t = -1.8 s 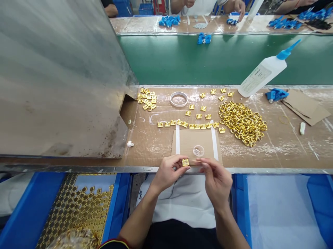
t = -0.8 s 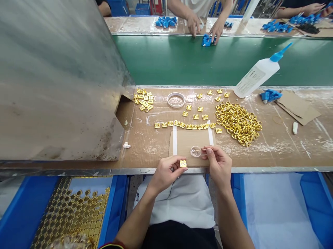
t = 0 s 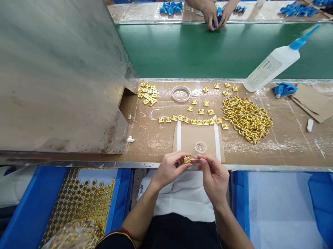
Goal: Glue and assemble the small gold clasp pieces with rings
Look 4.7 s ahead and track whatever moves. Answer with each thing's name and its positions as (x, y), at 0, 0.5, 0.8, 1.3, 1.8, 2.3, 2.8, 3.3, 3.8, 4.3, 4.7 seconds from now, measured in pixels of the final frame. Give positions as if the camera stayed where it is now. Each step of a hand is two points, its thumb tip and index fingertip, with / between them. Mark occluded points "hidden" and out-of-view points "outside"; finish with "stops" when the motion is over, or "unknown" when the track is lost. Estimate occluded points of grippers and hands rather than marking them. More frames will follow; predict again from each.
thin glue applicator stick: (195, 160) (194, 159) (194, 160) (193, 159) (193, 160) (193, 160) (194, 160) (193, 160) (193, 159) (195, 159) (206, 145)
right hand: (201, 158)/(196, 157) (200, 157)/(194, 158) (199, 157)/(193, 157) (199, 157)/(193, 157) (199, 157)/(194, 157) (200, 157)/(195, 157) (201, 158)/(195, 157) (200, 157)/(194, 158) (200, 157)/(195, 157) (204, 157)/(198, 157) (213, 146)/(206, 146)

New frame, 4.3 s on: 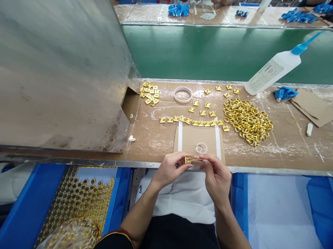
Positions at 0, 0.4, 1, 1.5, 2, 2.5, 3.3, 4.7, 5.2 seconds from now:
thin glue applicator stick: (197, 160) (207, 146) (204, 146) (196, 161) stops
right hand: (206, 158)/(199, 158) (215, 147)/(207, 147) (211, 148)/(203, 148) (206, 162)/(198, 161) (202, 162)/(194, 160) stops

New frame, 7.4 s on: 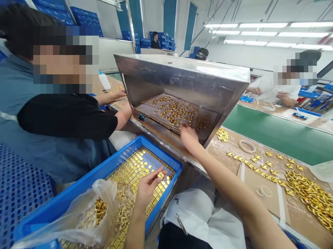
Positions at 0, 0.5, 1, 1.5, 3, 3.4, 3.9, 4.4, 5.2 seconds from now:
square gold clasp piece: (161, 176) (169, 181) (199, 188) (275, 205) (256, 191) (256, 190) (248, 187) (243, 183) (240, 183)
gold ring: hidden hidden (235, 191) (299, 217) (258, 192) (257, 192) (251, 188) (246, 185) (245, 184)
left hand: (163, 176)/(163, 168) (172, 184)/(169, 175) (204, 192)/(198, 183) (280, 208)/(271, 201) (262, 197)/(257, 190) (263, 198)/(257, 190) (252, 186)/(247, 189) (248, 182)/(242, 190) (244, 176)/(239, 188)

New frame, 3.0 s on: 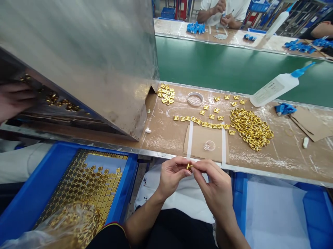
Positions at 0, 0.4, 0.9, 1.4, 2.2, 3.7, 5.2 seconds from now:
square gold clasp piece: (188, 167) (188, 166) (179, 167) (176, 163) (170, 166) (167, 160) (173, 171)
gold ring: (191, 166) (191, 166) (182, 166) (179, 164) (174, 167) (172, 160) (177, 171)
left hand: (193, 173)/(190, 163) (194, 173)/(190, 164) (179, 169)/(181, 166) (176, 164)/(179, 166) (170, 160)/(172, 170) (170, 150)/(169, 161) (173, 164)/(175, 172)
right hand: (193, 167)/(191, 170) (193, 166)/(190, 169) (185, 167)/(180, 167) (182, 162)/(176, 162) (180, 168)/(175, 169) (177, 160)/(174, 165) (180, 165)/(176, 171)

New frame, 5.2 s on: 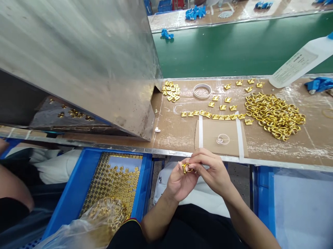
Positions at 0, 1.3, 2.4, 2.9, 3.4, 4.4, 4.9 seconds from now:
square gold clasp piece: (184, 168) (179, 163) (187, 173) (179, 170) (175, 172) (178, 166) (181, 173)
gold ring: (188, 168) (183, 163) (191, 173) (182, 169) (179, 172) (180, 166) (184, 173)
left hand: (183, 161)/(187, 170) (180, 151)/(181, 166) (185, 166)/(190, 175) (175, 162)/(182, 171) (174, 165)/(180, 174) (178, 155)/(181, 167) (180, 166)/(186, 175)
right hand: (190, 162)/(187, 169) (189, 164)/(184, 170) (193, 168)/(190, 174) (187, 170)/(185, 175) (184, 171)/(183, 179) (183, 166)/(180, 170) (188, 170)/(184, 171)

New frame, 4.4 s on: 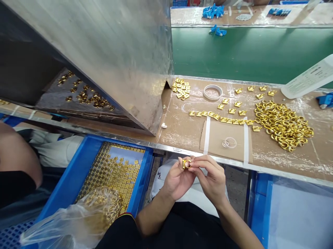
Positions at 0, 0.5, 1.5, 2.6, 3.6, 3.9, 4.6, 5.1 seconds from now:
square gold clasp piece: (184, 164) (189, 171) (183, 164) (181, 165) (176, 184) (178, 187) stops
gold ring: (188, 164) (193, 171) (187, 164) (185, 165) (180, 183) (183, 186) stops
left hand: (186, 152)/(187, 165) (189, 163)/(193, 173) (181, 155)/(187, 166) (181, 157)/(185, 168) (180, 188)/(179, 186) (178, 196)/(180, 185) (183, 195)/(177, 182) (182, 192)/(179, 185)
right hand: (191, 164)/(188, 168) (197, 168)/(193, 169) (189, 169)/(187, 160) (189, 167)/(186, 169) (175, 190)/(182, 167) (177, 193)/(184, 169) (181, 193)/(184, 174) (179, 194)/(185, 172)

